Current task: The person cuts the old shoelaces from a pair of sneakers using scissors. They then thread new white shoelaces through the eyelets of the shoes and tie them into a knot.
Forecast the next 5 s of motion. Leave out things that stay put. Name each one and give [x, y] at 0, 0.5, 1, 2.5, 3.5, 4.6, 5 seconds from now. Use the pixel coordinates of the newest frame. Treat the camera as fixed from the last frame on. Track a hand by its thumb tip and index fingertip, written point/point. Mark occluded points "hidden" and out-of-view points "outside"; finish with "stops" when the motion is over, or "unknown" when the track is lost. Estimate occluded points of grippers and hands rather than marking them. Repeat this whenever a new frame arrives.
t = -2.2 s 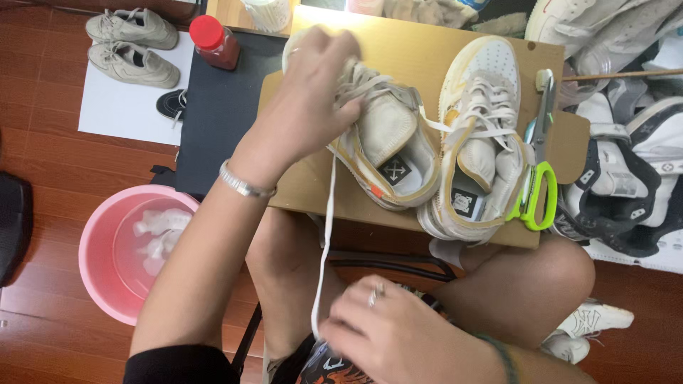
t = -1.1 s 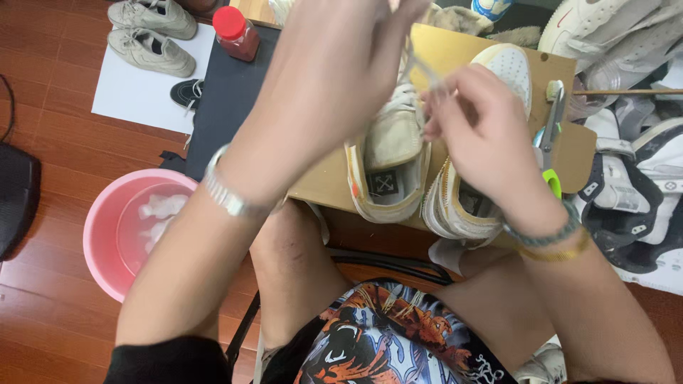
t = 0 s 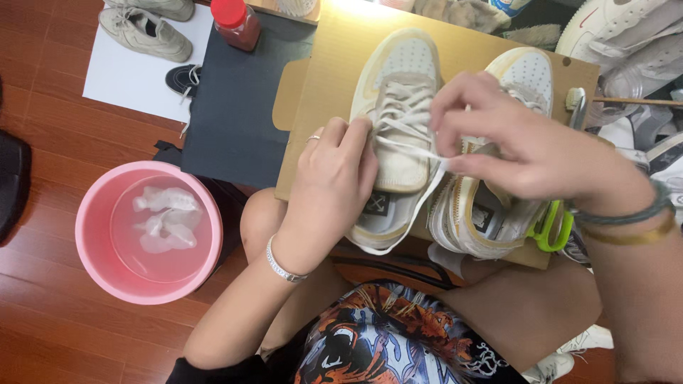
white shoelace: [414, 147] [415, 137] [403, 122] [404, 128] [396, 110] [429, 120] [411, 122]
left hand: [370, 149]/[368, 132] [367, 145]/[365, 126] [374, 147]/[371, 131] [374, 149]/[369, 135] [379, 146]/[373, 126] [417, 135]/[414, 124] [406, 126]/[395, 132]
right hand: [441, 177]/[447, 166] [461, 156]/[456, 171] [405, 158]/[415, 145] [429, 137]/[420, 136] [414, 157]/[405, 145] [439, 151]/[445, 99] [428, 135]/[437, 99]

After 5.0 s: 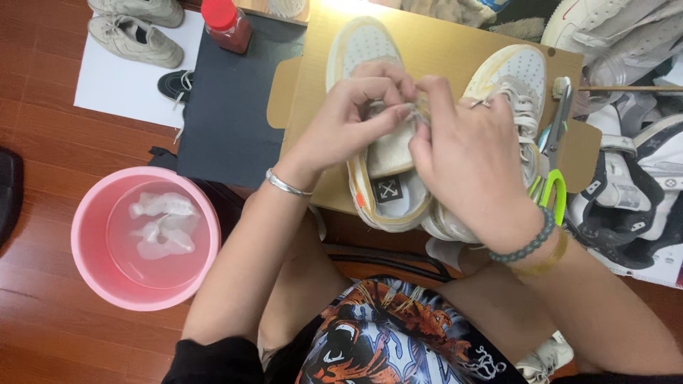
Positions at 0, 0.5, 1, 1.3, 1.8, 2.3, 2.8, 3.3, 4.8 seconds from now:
white shoelace: [406, 111] [399, 106] [377, 95] [390, 68] [373, 100] [392, 66] [347, 137] [369, 79] [393, 84]
left hand: [401, 115]/[390, 121] [404, 112]/[378, 113] [332, 65]/[334, 110] [421, 116]/[397, 112] [273, 119]/[263, 146] [396, 116]/[410, 100] [377, 304]/[389, 287] [377, 137]/[361, 133] [383, 132]/[368, 136]
right hand: [422, 124]/[430, 88] [430, 118]/[433, 73] [431, 111]/[435, 72] [428, 119]/[422, 86] [429, 112]/[425, 93] [432, 109]/[436, 72] [415, 116]/[396, 89] [390, 116]/[390, 108] [396, 121]/[396, 109]

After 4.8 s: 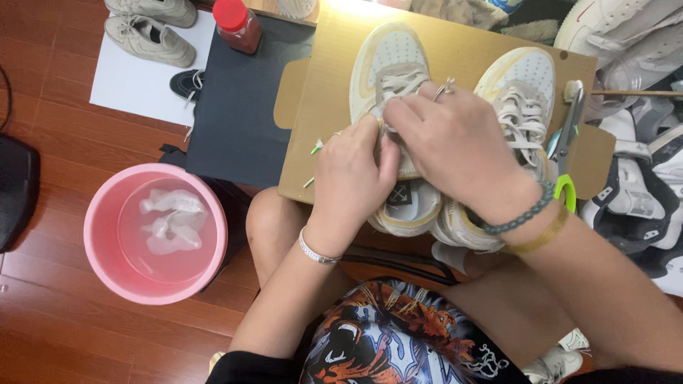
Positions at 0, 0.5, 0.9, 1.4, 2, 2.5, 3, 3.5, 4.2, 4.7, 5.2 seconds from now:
white and tan sneaker: [397, 130] [398, 135] [395, 137] [398, 138] [396, 142] [406, 137] [405, 127] [404, 127] [412, 126] [404, 126] [406, 127]
white shoelace: [397, 92] [420, 123] [406, 120] [427, 116] [403, 72] [419, 100] [419, 105] [410, 96] [433, 63] [392, 95] [406, 93]
left hand: [387, 139]/[373, 143] [383, 140]/[371, 149] [385, 142]/[372, 148] [383, 141]/[372, 149] [416, 128]/[420, 107] [423, 118]/[414, 114] [395, 94]/[378, 127] [340, 90]/[353, 82] [434, 68]/[423, 52] [263, 6]/[323, 79] [330, 33]/[374, 26]
right hand: [400, 128]/[401, 117] [468, 116]/[484, 91] [417, 137]/[418, 134] [470, 135]/[488, 130] [443, 113]/[444, 84] [441, 126]/[455, 120] [448, 125]/[462, 118] [449, 126]/[462, 118] [449, 126]/[458, 118] [450, 124]/[463, 118] [451, 126]/[464, 118]

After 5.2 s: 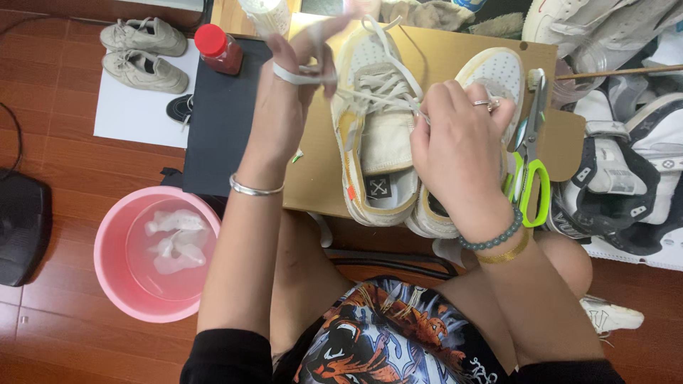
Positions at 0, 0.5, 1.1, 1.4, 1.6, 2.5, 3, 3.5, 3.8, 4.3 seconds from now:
white and tan sneaker: [376, 128] [375, 129] [374, 131] [372, 126] [373, 126] [369, 125] [362, 130] [368, 125] stops
white shoelace: [365, 96] [349, 104] [388, 77] [372, 87] [385, 84] [315, 82] [297, 84] [376, 88] [366, 101] [357, 106]
left hand: [283, 48]/[332, 38] [257, 74]/[257, 82] [389, 119]/[393, 120] [330, 98]/[343, 75] [349, 116]/[369, 90] [388, 113]/[383, 107] [400, 120]/[381, 114] [372, 109]/[353, 128] [343, 105]/[348, 130] [352, 221]/[352, 227]
right hand: [418, 123]/[428, 115] [418, 124]/[428, 117] [415, 122]/[428, 117] [411, 120]/[426, 115] [413, 96]/[420, 82] [414, 115]/[421, 74] [405, 120]/[409, 80] [410, 114]/[418, 77] [412, 113]/[419, 78] [416, 113]/[421, 79]

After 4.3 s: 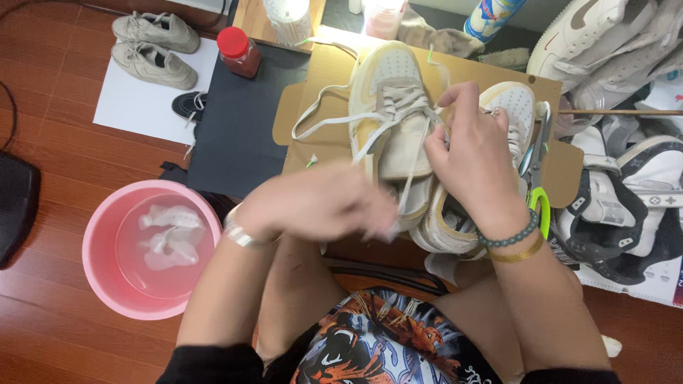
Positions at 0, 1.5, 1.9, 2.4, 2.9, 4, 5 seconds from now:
white shoelace: [391, 122] [404, 114] [393, 125] [400, 110] [399, 106] [386, 117] [389, 113]
left hand: [377, 229]/[374, 234] [358, 186]/[380, 179] [399, 195]/[394, 196] [394, 133]/[385, 118] [405, 139]/[400, 134] [383, 158]/[377, 128] [378, 136]/[373, 122]
right hand: [437, 132]/[447, 102] [440, 129]/[444, 82] [432, 130]/[432, 90] [424, 135]/[425, 88] [427, 135]/[427, 98] [404, 131]/[407, 125] [398, 145]/[408, 147]

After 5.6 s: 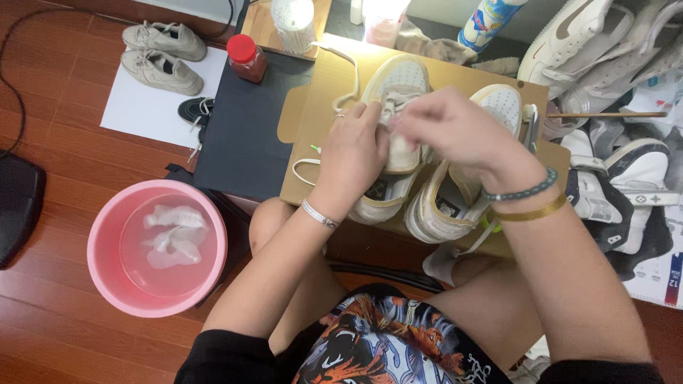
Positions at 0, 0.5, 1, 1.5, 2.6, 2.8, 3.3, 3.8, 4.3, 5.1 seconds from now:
white shoelace: [396, 111] [399, 105] [402, 100] [407, 98] [405, 107] [413, 103] [416, 142] [413, 109] [426, 123] [419, 112]
left hand: [381, 130]/[377, 113] [382, 128]/[380, 116] [381, 130]/[379, 117] [382, 127]/[380, 114] [382, 129]/[381, 111] [381, 131]/[380, 113] [381, 118]/[366, 118] [397, 117]/[398, 101] [426, 114]/[412, 122] [401, 113]/[412, 109]
right hand: [408, 116]/[415, 137] [399, 120]/[417, 42] [424, 86]/[427, 53] [428, 81]/[403, 58] [404, 122]/[410, 114] [426, 120]/[430, 120] [406, 267]/[397, 251] [416, 142]/[427, 115] [429, 137]/[439, 102] [430, 123]/[441, 119]

